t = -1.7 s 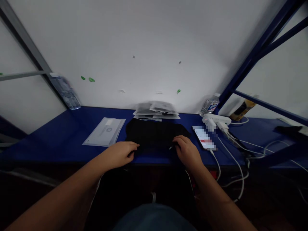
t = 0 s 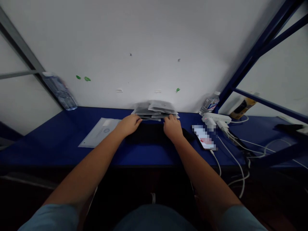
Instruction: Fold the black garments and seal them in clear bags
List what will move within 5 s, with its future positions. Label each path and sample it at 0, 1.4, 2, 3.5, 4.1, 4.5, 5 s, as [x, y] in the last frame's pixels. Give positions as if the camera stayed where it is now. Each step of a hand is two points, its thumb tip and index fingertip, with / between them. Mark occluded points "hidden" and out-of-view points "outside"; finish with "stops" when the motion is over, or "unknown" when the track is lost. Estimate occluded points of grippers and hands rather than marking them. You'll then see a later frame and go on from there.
left hand: [141, 120]/[141, 121] [149, 132]/[149, 125] [150, 135]/[149, 126] [146, 130]/[148, 124] [145, 133]/[147, 125] [140, 128]/[143, 122] [140, 130]/[142, 124]
right hand: [165, 123]/[164, 121] [161, 129]/[164, 120] [181, 134]/[190, 129] [151, 135]/[160, 126] [166, 131]/[166, 124] [179, 127]/[180, 125] [176, 131]/[180, 131]

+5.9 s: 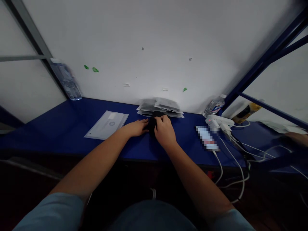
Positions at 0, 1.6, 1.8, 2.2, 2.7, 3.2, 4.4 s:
black garment: [154, 124] [168, 133] [169, 135] [169, 134] [167, 132] [166, 131] [161, 135]
frosted clear plastic bag: [108, 125] [123, 125] [130, 126] [139, 128] stops
left hand: [148, 131]/[151, 123] [140, 123]/[135, 124] unknown
right hand: [158, 126]/[155, 119] [164, 127]/[165, 123] [167, 129]/[168, 127] [167, 128]/[166, 124] [167, 124]/[163, 119] [165, 124]/[162, 118] [157, 128]/[154, 124]

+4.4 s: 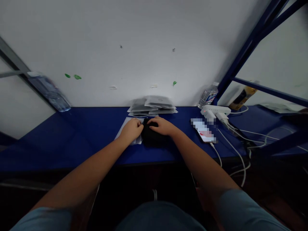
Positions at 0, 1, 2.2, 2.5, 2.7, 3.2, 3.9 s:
left hand: [140, 125]/[139, 129] [144, 128]/[143, 131] [145, 130]/[147, 128] [141, 143]/[146, 142] [140, 143]/[141, 146] [141, 145]/[142, 149] [142, 142]/[142, 147]
right hand: [150, 128]/[147, 124] [156, 122]/[155, 116] [153, 121]/[152, 119] [157, 147]/[150, 132] [156, 142]/[148, 134] [151, 136]/[149, 134] [150, 145]/[149, 144]

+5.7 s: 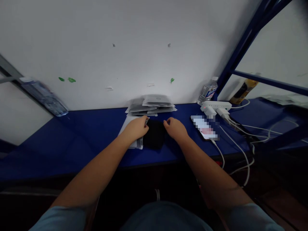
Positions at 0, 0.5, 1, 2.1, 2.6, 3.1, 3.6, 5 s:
black garment: [154, 134] [153, 130] [149, 133] [150, 128] [151, 127] hidden hidden [152, 126]
frosted clear plastic bag: [132, 132] [131, 132] [127, 132] [134, 131] [135, 131] [138, 131] stops
left hand: [146, 127]/[148, 120] [145, 124]/[143, 125] [144, 127]/[147, 125] [148, 126]/[147, 119] [150, 128]/[152, 121] [147, 142]/[150, 127] [146, 141]/[154, 132] [147, 141]/[152, 133]
right hand: [163, 121]/[164, 125] [156, 126]/[158, 118] [154, 129]/[149, 125] [153, 134]/[146, 125] [152, 132]/[149, 126] [152, 129]/[151, 122] [151, 131]/[144, 126] [152, 137]/[152, 139]

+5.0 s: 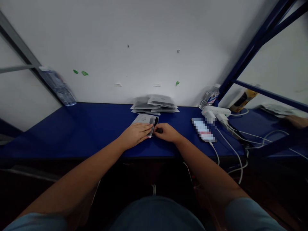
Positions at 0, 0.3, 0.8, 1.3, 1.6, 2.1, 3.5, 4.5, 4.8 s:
left hand: [149, 136]/[155, 130] [148, 133]/[153, 129] [147, 132]/[150, 132] [147, 131]/[152, 128] [144, 129]/[150, 129] [146, 131]/[151, 130] [145, 131]/[148, 131] [146, 129]/[148, 127] [146, 129]/[148, 129]
right hand: [154, 133]/[154, 135] [149, 135]/[150, 133] [150, 133]/[150, 136] [151, 132]/[151, 134] [151, 133]/[150, 126] [150, 131]/[151, 127] [152, 128]/[152, 131] [151, 128]/[147, 124] [151, 129]/[149, 126]

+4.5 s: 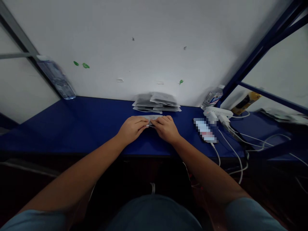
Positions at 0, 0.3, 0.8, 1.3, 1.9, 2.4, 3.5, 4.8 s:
right hand: [153, 126]/[148, 122] [153, 127]/[151, 124] [152, 127]/[152, 124] [150, 126]/[152, 128] [151, 125]/[152, 127] [152, 125]/[154, 128] [149, 128]/[151, 129] [156, 123]/[157, 125]

